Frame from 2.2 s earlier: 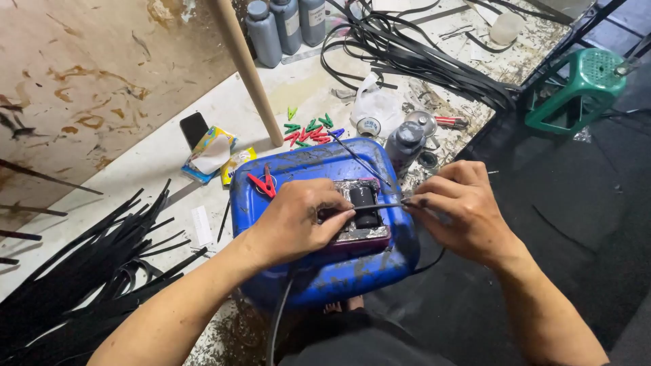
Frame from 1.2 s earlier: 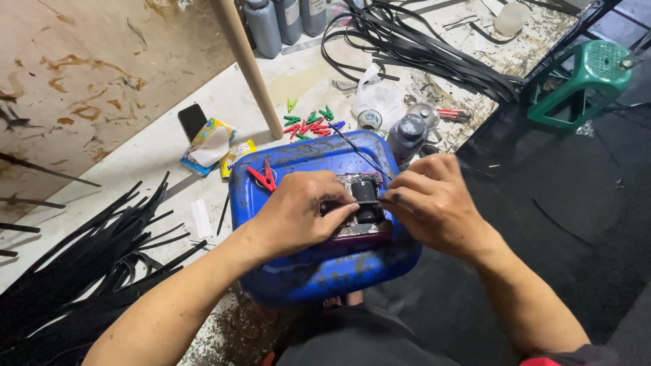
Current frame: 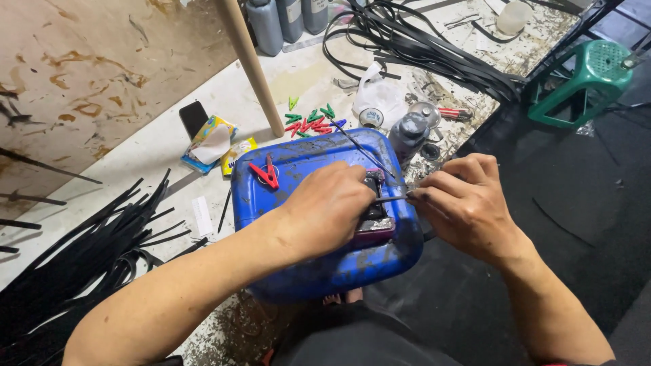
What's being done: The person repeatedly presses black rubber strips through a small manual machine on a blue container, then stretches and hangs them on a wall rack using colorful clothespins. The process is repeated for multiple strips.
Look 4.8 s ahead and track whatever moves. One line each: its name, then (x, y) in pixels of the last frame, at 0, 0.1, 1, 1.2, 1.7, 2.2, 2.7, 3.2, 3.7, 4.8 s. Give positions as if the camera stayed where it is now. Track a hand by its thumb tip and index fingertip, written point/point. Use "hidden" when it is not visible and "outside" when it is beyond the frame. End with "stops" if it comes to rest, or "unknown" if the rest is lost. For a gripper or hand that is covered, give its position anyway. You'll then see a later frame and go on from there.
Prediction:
black rubber strip: (392, 199) (398, 199) (420, 201) (428, 202) (433, 200) (428, 201) (435, 205) (445, 253) (447, 339) outside
left hand: (361, 202)/(357, 209) (366, 200)/(361, 208) (387, 227)/(378, 209) (385, 225)/(389, 209) (384, 209)/(391, 200) (396, 204)/(393, 201) (400, 202)/(393, 206) (443, 290)/(428, 277) (453, 358)/outside outside
right hand: (414, 194)/(415, 199) (422, 194)/(422, 198) (440, 200)/(445, 203) (448, 200)/(450, 205) (465, 189)/(475, 212) (464, 192)/(481, 226) (470, 202)/(478, 227) (485, 280)/(487, 280) (473, 349)/(481, 352) outside

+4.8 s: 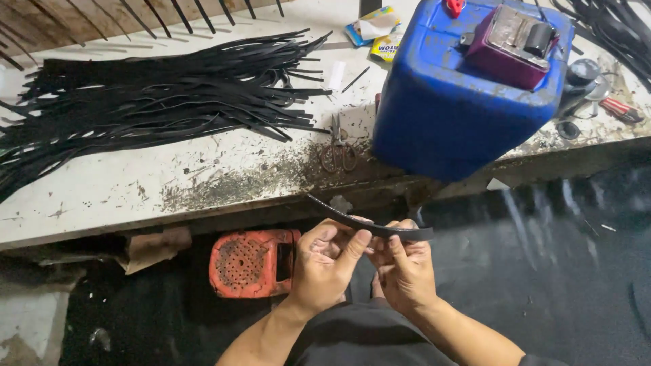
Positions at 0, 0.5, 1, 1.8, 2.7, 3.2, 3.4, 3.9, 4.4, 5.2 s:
black rubber strip: (376, 230) (337, 233) (331, 236) (337, 249) (328, 275) (347, 287) (364, 292) (396, 305) (425, 313) (432, 318)
left hand: (366, 234)/(366, 239) (318, 238)/(321, 245) (313, 242)/(313, 252) (329, 259)/(330, 264) (327, 282)/(333, 288) (353, 299)/(359, 304) (364, 303)/(374, 311) (384, 318)/(397, 335) (418, 321)/(428, 334) (415, 328)/(427, 344)
right hand: (392, 238)/(393, 237) (375, 242)/(375, 252) (372, 247)/(379, 266) (384, 249)/(392, 261) (376, 263)/(376, 268) (388, 276)/(386, 275) (409, 278)/(412, 283) (440, 288)/(451, 296) (449, 313)/(451, 321) (475, 309)/(476, 316)

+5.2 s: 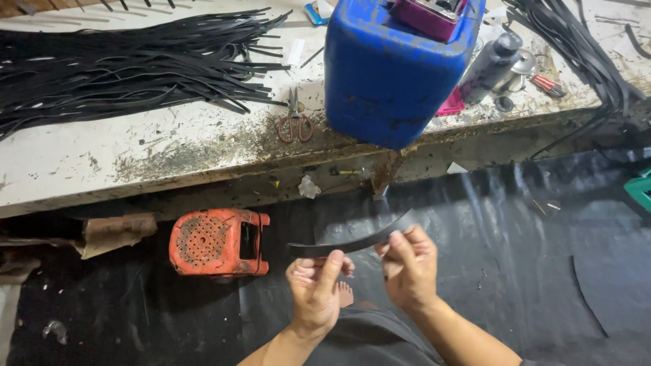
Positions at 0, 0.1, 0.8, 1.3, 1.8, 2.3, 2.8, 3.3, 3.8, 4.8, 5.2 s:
black rubber strip: (356, 245) (358, 242) (370, 235) (373, 239) (381, 230) (398, 225) (395, 228) (395, 209) (369, 179) (427, 118) (454, 95)
left hand: (339, 252)/(350, 267) (330, 253)/(338, 262) (336, 248)/(342, 261) (347, 245)/(357, 255) (337, 242)/(342, 253) (338, 243)/(346, 254) (342, 247)/(346, 249) (378, 219)/(382, 224) (360, 178)/(361, 173) (416, 118)/(420, 121) (448, 95)/(446, 99)
right hand: (394, 236)/(395, 242) (403, 230)/(410, 231) (405, 227)/(407, 234) (390, 240)/(390, 241) (431, 222)/(434, 230) (477, 212)/(484, 213) (480, 205)/(476, 204) (452, 193)/(449, 193) (425, 154)/(416, 163) outside/(465, 2) (491, 7)/(494, 10)

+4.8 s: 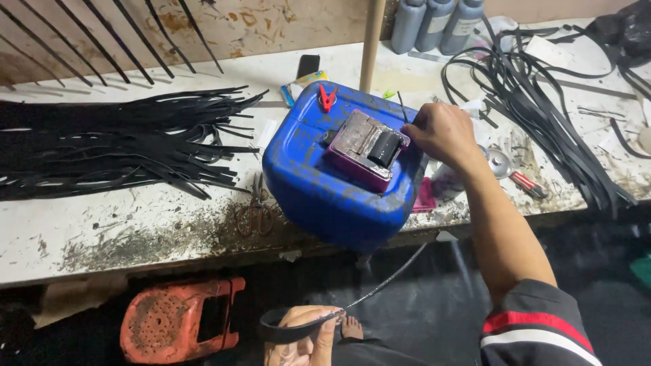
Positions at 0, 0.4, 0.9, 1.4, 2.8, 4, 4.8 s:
black rubber strip: (344, 309) (369, 297) (378, 296) (351, 295) (261, 296) (261, 288) (271, 284)
thin black applicator stick: (405, 115) (428, 133) (423, 154) (444, 237) (273, 323) (269, 323) (437, 139)
left hand: (328, 312)/(337, 310) (360, 300)/(361, 299) (371, 301)/(369, 298) (344, 306)/(332, 299) (255, 311)/(249, 303) (256, 305)/(244, 298) (249, 297)/(254, 292)
right hand: (404, 128)/(419, 132) (438, 155)/(442, 156) (443, 178)/(443, 177) (467, 261)/(492, 267) (302, 338)/(317, 336) (293, 340)/(319, 339) (430, 163)/(431, 170)

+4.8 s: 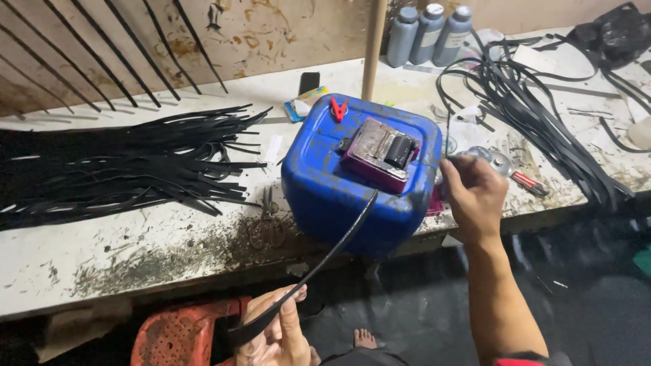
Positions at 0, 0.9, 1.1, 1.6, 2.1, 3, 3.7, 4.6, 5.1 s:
black rubber strip: (305, 282) (311, 271) (297, 279) (293, 274) (328, 295) (311, 355) outside outside outside
thin black applicator stick: (448, 137) (406, 119) (406, 119) (406, 119) (406, 119) (406, 119) (406, 119) hidden hidden
left hand: (285, 295)/(289, 291) (282, 289)/(295, 288) (269, 300)/(272, 296) (258, 315)/(260, 310) (258, 347)/(282, 325) (266, 308)/(273, 311) outside outside outside
right hand: (443, 161)/(444, 167) (430, 125)/(434, 140) (375, 222)/(366, 219) (350, 226)/(358, 233) (369, 277)/(375, 257) (345, 350)/(348, 311) (321, 263)/(339, 262) outside outside

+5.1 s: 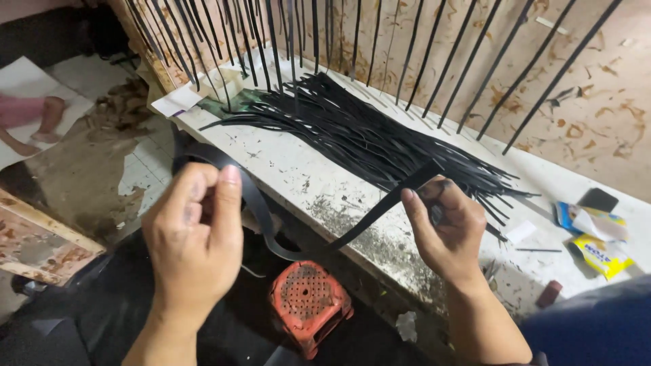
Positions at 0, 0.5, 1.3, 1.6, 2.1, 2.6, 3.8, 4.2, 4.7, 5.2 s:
black rubber strip: (300, 256) (288, 168) (330, 43) outside outside outside outside outside outside outside
left hand: (231, 176)/(228, 206) (224, 63)/(219, 96) outside/(310, 3) outside outside outside outside outside outside outside
right hand: (407, 194)/(416, 212) (385, 116)/(394, 134) outside outside outside outside outside outside outside outside

